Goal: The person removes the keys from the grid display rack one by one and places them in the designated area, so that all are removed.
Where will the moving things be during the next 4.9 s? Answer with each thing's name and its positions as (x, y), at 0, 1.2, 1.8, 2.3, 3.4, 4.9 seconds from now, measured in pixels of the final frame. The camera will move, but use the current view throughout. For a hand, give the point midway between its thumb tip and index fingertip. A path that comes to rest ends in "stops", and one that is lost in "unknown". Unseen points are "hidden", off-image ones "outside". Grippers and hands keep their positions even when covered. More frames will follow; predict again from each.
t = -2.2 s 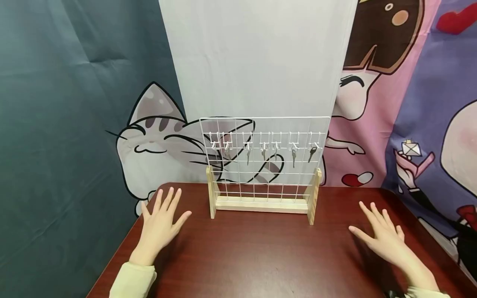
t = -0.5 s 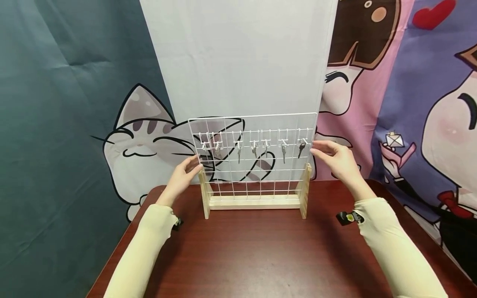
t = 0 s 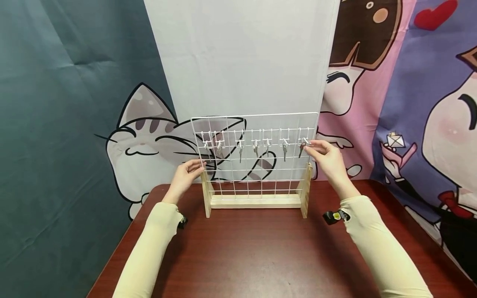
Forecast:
silver key: (301, 150) (306, 152) (309, 154) (312, 156) (252, 174) (216, 244)
right hand: (306, 145) (304, 148) (309, 146) (311, 149) (251, 168) (216, 242)

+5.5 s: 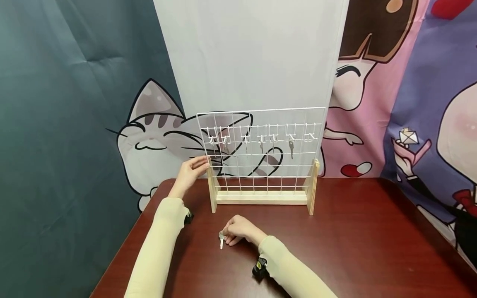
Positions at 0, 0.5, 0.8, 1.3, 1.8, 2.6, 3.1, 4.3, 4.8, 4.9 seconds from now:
right hand: (221, 238) (220, 236) (220, 235) (220, 236) (220, 236) (223, 240) (230, 234) (294, 187) (311, 156) (311, 155)

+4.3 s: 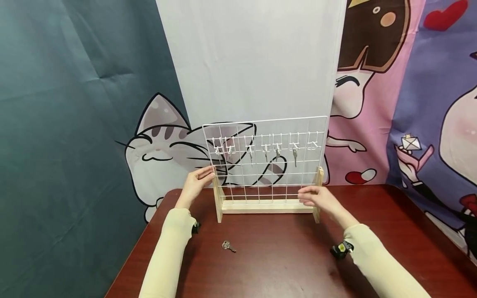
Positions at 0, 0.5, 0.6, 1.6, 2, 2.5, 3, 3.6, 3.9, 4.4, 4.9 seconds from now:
silver key: (295, 156) (295, 156) (295, 156) (295, 156) (292, 156) (295, 156) (296, 164) (279, 181) (274, 185) (272, 189) (267, 196)
right hand: (299, 194) (314, 163) (314, 162) (296, 151) (293, 152) (298, 151) (295, 156) (276, 173) (274, 178) (271, 181) (267, 189)

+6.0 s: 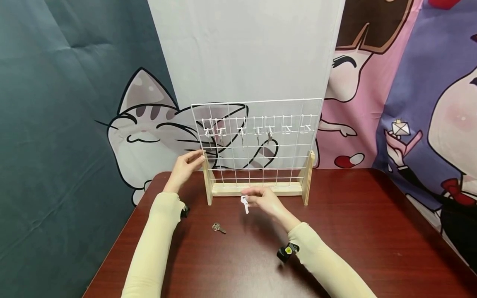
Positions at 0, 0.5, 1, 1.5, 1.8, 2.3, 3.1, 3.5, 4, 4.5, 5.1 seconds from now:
silver key: (218, 228) (218, 228) (218, 228) (218, 228) (218, 228) (218, 228) (220, 226) (224, 219) (227, 223) stops
silver key: (245, 203) (241, 215) (237, 221) (237, 223) stops
right hand: (243, 197) (238, 209) (236, 217) (235, 218) (235, 218) (223, 216) (216, 229) (223, 222) (224, 217) (250, 192) (243, 218)

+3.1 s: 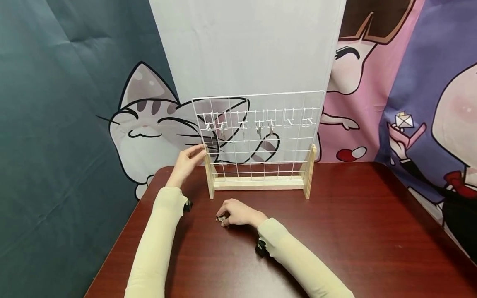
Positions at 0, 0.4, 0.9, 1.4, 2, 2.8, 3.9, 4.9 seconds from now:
right hand: (218, 223) (224, 217) (225, 211) (252, 187) (244, 212) (241, 215) (257, 201) (278, 144)

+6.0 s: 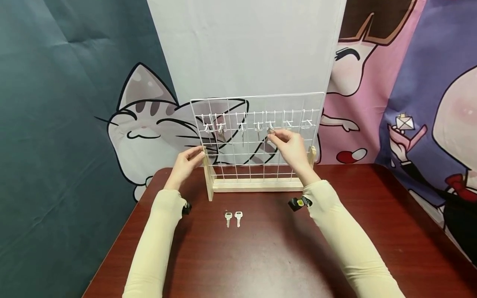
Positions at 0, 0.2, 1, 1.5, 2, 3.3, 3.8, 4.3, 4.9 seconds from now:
silver key: (269, 135) (270, 135) (271, 137) (270, 155) (262, 171) (250, 211) (248, 214) stops
right hand: (268, 134) (270, 135) (272, 134) (269, 151) (262, 169) (252, 212) (249, 216) stops

